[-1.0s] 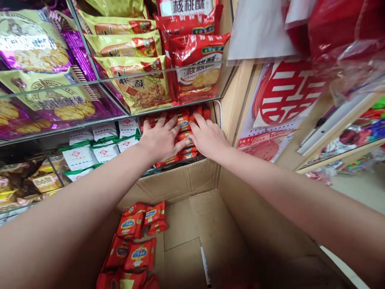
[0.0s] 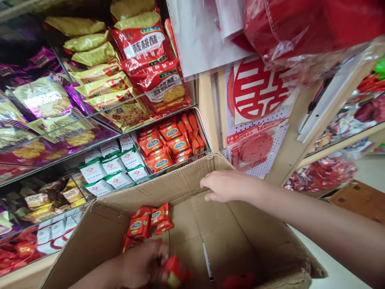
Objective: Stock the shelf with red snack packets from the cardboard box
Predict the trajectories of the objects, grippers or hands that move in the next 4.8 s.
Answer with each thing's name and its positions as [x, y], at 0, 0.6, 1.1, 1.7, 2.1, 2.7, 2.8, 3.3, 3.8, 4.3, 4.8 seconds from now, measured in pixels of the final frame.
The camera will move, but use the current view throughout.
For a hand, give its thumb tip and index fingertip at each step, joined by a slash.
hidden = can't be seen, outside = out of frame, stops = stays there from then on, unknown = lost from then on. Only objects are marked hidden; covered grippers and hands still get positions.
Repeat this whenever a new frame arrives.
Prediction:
red snack packet: [173, 271] [169, 185] [138, 185] [133, 166] [133, 161] [150, 145] [149, 144] [153, 143] [143, 143] stops
red snack packet: [238, 282] [238, 282] [238, 282] [238, 282] [238, 282] [238, 282] [238, 282] [238, 282] [238, 282] [205, 248] [182, 230]
left hand: [171, 273]/[162, 267] [158, 182]/[171, 186] [142, 189]/[146, 180] [131, 169]/[130, 165] [132, 167]/[131, 163] [157, 191]/[164, 178] [160, 195]/[167, 182] [162, 198]/[170, 184] [154, 193]/[160, 178] [152, 190]/[159, 180] [150, 193]/[158, 184]
right hand: [209, 198]/[207, 191] [181, 189]/[175, 184] [150, 182]/[158, 177] [149, 173]/[144, 168] [150, 157]/[135, 152] [148, 134]/[153, 132] [143, 133]/[148, 131] [141, 129]/[139, 127] [149, 161]/[150, 153] [221, 267]/[216, 251] [197, 257]/[196, 254]

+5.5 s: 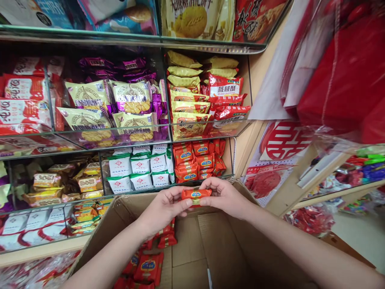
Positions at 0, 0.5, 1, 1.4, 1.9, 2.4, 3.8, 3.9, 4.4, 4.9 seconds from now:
red snack packet: [196, 195] [195, 190] [200, 188] [184, 183] [189, 161] [190, 169] [178, 155] stops
left hand: [195, 202]/[196, 193] [193, 204]/[193, 193] [197, 194]/[194, 185] [195, 183]/[186, 180] [195, 176]/[186, 164] [193, 180]/[184, 166] [191, 194]/[197, 186] [191, 194]/[197, 187] [189, 197]/[195, 180] [187, 194]/[188, 176]
right hand: [200, 203]/[201, 193] [204, 191]/[203, 186] [205, 194]/[206, 180] [191, 199]/[194, 193] [201, 165]/[202, 165] [195, 162]/[195, 155] [177, 157]/[179, 144] [173, 154]/[177, 144] [171, 157]/[175, 145] [186, 169]/[181, 158]

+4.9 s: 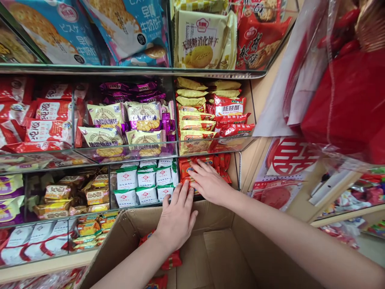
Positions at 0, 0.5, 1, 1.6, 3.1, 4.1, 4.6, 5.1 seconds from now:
red snack packet: [173, 247] [173, 247] [170, 243] [183, 243] [203, 217] [215, 160] [204, 165] [204, 166]
left hand: [194, 210]/[195, 190] [189, 207]/[192, 190] [184, 200]/[189, 192] [181, 197]/[187, 191] [202, 208]/[201, 201] [211, 241]/[210, 239] [205, 253]/[207, 243] [181, 275]/[184, 245]
right hand: [193, 183]/[187, 172] [193, 185]/[189, 177] [182, 266]/[180, 250] [192, 258]/[186, 235] [217, 215]/[200, 203] [216, 163]/[212, 154] [204, 163]/[200, 157] [203, 164]/[204, 162]

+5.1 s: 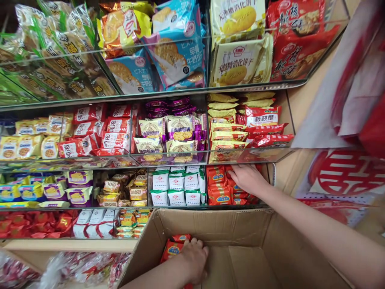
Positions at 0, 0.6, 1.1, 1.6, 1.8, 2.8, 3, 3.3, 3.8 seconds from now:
red snack packet: hidden hidden [191, 245] [225, 245] [224, 237] [237, 228] [236, 211] [234, 205] [253, 170]
left hand: [209, 279]/[210, 250] [209, 278]/[207, 253] [213, 279]/[218, 258] [222, 227]/[220, 229] [223, 215]/[220, 217] [228, 212]/[235, 226] [228, 207]/[234, 208] [229, 209]/[229, 202] [247, 236]/[248, 233]
right hand: [231, 171]/[232, 168] [228, 171]/[225, 164] [235, 197]/[226, 186] [227, 255]/[220, 235] [225, 229]/[221, 228] [249, 236]/[234, 223] [248, 223]/[238, 208] [248, 220]/[237, 208] [252, 172]/[247, 164]

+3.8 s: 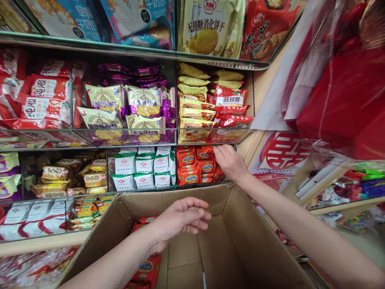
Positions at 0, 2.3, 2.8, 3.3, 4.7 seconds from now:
red snack packet: [146, 269] hidden hidden hidden [187, 200]
left hand: [205, 210]/[207, 208] [160, 271]/[161, 263] unknown
right hand: [216, 155]/[213, 148] [203, 155]/[203, 149] [203, 157]/[204, 151] [205, 174]/[201, 168] [201, 193]/[196, 189]

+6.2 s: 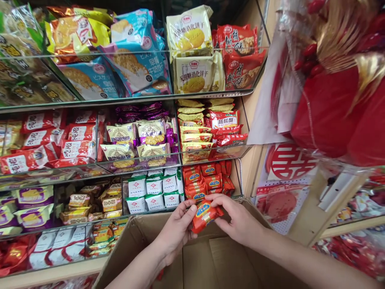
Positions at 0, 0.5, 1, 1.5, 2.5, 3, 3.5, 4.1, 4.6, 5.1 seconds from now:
red snack packet: [204, 213] [206, 208] [229, 164] [228, 164] [228, 167] [219, 204] [222, 195] [223, 167] [220, 166] [215, 166]
left hand: [198, 204]/[197, 203] [194, 199]/[198, 201] [213, 226]/[213, 227] [214, 237]/[213, 238] [216, 246]/[215, 247] [207, 191]/[218, 200] [214, 194]/[210, 193] [222, 168]/[216, 170] [217, 177]/[221, 168] [219, 169]/[207, 163]
right hand: [218, 217]/[211, 209] [224, 218]/[219, 215] [235, 169]/[234, 171] [227, 166]/[225, 165] [233, 175]/[225, 164] [240, 233]/[221, 215] [250, 229]/[235, 218] [227, 186]/[221, 182] [228, 172]/[223, 164] [226, 169]/[225, 167]

